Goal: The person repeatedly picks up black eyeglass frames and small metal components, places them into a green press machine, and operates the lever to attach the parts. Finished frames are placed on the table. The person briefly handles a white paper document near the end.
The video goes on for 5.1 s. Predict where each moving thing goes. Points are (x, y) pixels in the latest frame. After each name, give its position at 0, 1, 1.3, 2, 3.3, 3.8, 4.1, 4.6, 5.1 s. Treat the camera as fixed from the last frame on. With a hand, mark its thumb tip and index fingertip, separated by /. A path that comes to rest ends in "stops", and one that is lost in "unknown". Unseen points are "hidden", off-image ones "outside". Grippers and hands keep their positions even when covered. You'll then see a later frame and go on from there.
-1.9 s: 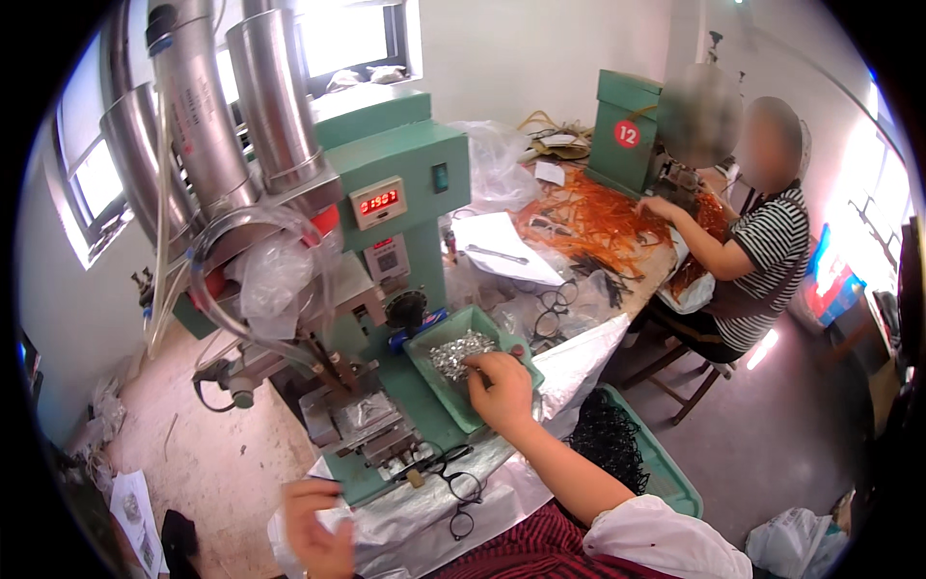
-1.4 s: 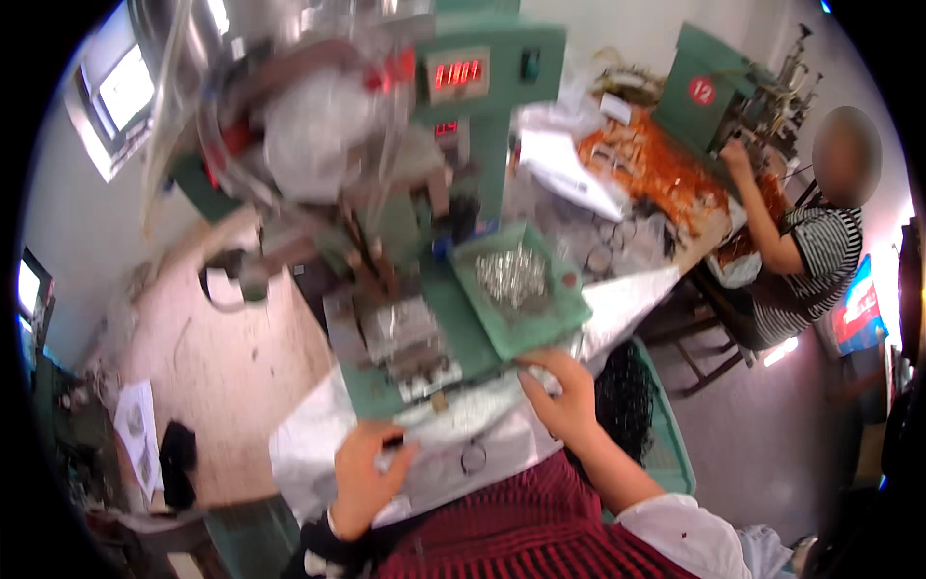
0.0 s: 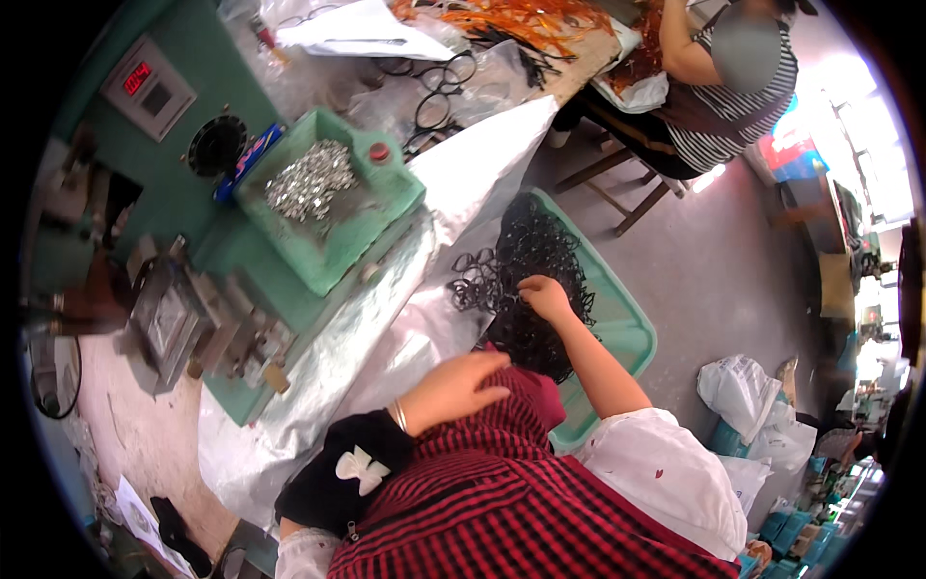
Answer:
white paper sheet with handwriting: (362, 32) (362, 32) (362, 32) (329, 13) (360, 82) (389, 281) (420, 280) (429, 292) (404, 285)
bunch of black eyeglass frames: (477, 282) (497, 332) hidden hidden hidden hidden hidden hidden hidden
left hand: (502, 392)/(501, 357) (461, 394)/(453, 365) (456, 413)/(446, 381) (381, 415)/(370, 396) (457, 376)/(191, 313) (247, 385)/(241, 305) (264, 376)/(267, 309) (255, 393)/(270, 332) (259, 378)/(277, 328)
right hand: (523, 293)/(522, 284) (509, 317)/(510, 296) (542, 357)/(545, 356) (334, 67)/(345, 28) outside (635, 192)/(603, 125) (611, 216)/(602, 183) (642, 210)/(638, 178) (596, 196)/(593, 178)

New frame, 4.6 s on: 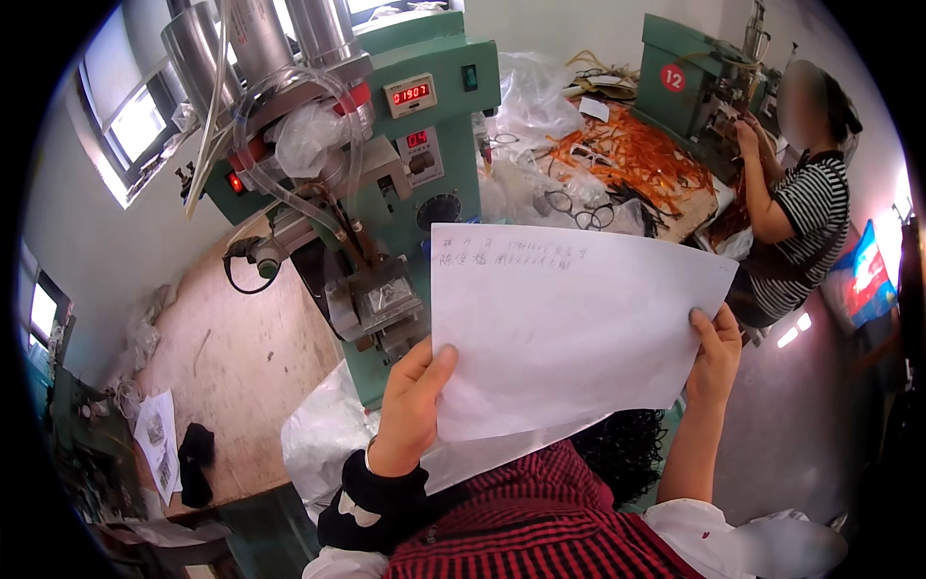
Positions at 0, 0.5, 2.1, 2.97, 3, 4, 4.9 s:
white paper sheet with handwriting: (570, 330) (555, 327) (532, 330) (518, 350) (520, 348) (589, 180) (653, 185)
left hand: (448, 350)/(468, 326) (444, 350)/(462, 332) (441, 365)/(458, 365) (424, 376)/(436, 399) (426, 376)/(437, 399) (535, 377)/(541, 340) (580, 221)/(582, 212)
right hand: (695, 314)/(696, 294) (669, 305)/(669, 294) (643, 302)/(642, 290) (613, 341)/(610, 328) (614, 341)/(611, 329) (620, 212)/(617, 211) (692, 218)/(686, 217)

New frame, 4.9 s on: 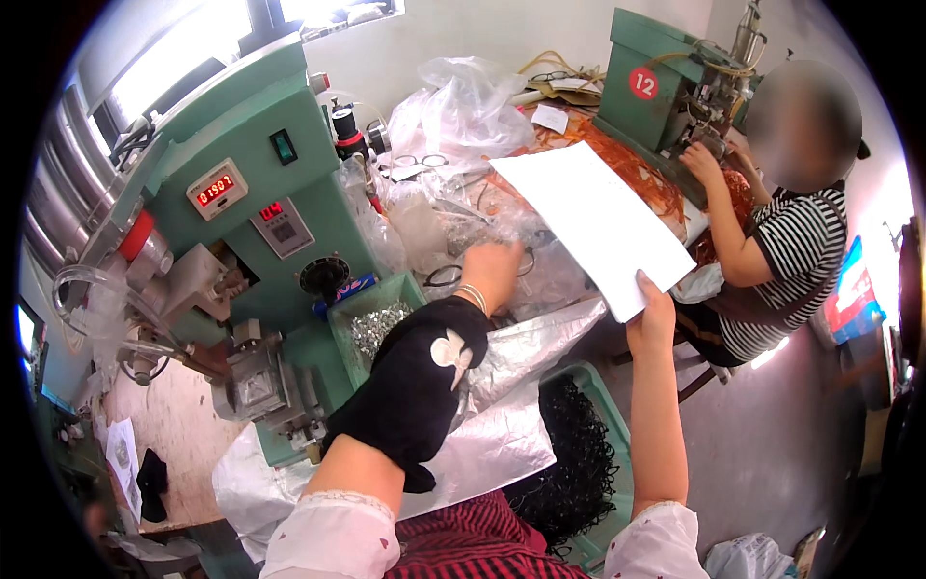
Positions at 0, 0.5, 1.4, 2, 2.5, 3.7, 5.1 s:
white paper sheet with handwriting: (596, 224) (616, 263) (622, 277) (633, 286) (659, 316) (522, 253) (506, 273)
small clear plastic bag of parts: hidden hidden hidden (463, 225) (463, 225) hidden (494, 251)
bunch of black round eyeglass frames: (485, 269) (499, 281) (499, 281) (484, 292) (472, 302) (523, 356) (556, 347)
left hand: (504, 267)/(508, 255) (461, 210)/(465, 205) (448, 209)/(448, 206) (509, 257)/(497, 252) (501, 307)/(494, 301) (508, 389)/(518, 349) (541, 367)/(513, 329)
right hand: (642, 271)/(637, 263) (659, 313)/(659, 301) (658, 333)/(659, 322) (672, 345)/(671, 333) (692, 381)/(687, 370) (555, 304)/(558, 298) (485, 217)/(489, 221)

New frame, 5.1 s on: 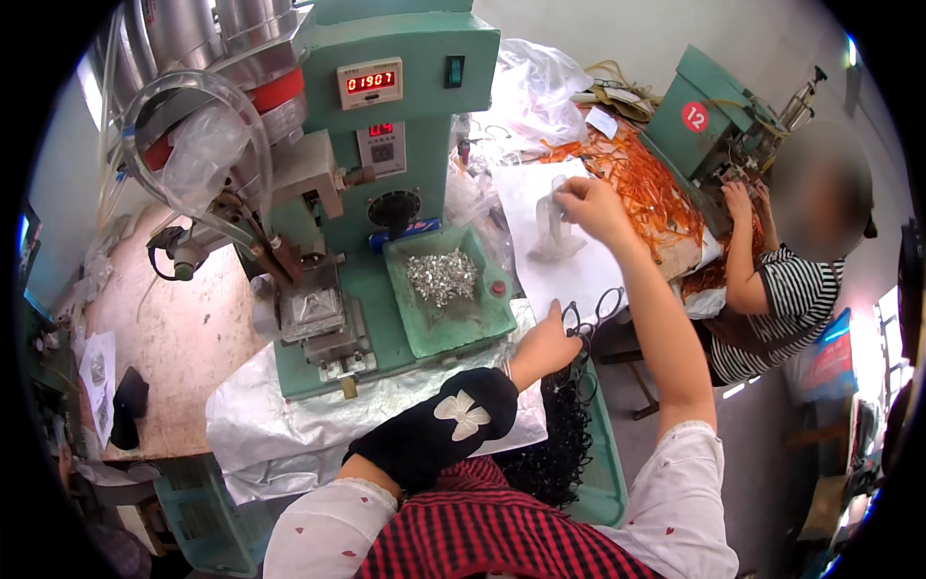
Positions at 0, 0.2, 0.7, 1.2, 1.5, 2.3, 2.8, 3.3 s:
steel wrench: hidden hidden hidden hidden hidden hidden (590, 111) (571, 271)
small clear plastic bag of parts: (556, 229) (557, 233) (558, 238) (582, 193) (522, 115) hidden hidden (497, 160)
bunch of black round eyeglass frames: (586, 327) (587, 325) (565, 380) (475, 413) (473, 413) (466, 409) (465, 409) (369, 425)
left hand: (571, 342)/(549, 303) (569, 341)/(550, 300) (553, 397)/(555, 344) (446, 447)/(452, 386) (445, 448)/(447, 389) (434, 434)/(441, 373) (430, 433)/(438, 370) (355, 436)/(357, 379)
right hand: (558, 196)/(558, 201) (563, 202)/(563, 206) (565, 218)/(585, 207) (572, 212)/(582, 220) (501, 139)/(514, 140) (528, 169)/(523, 163) (582, 103)/(584, 112) (564, 252)/(570, 263)

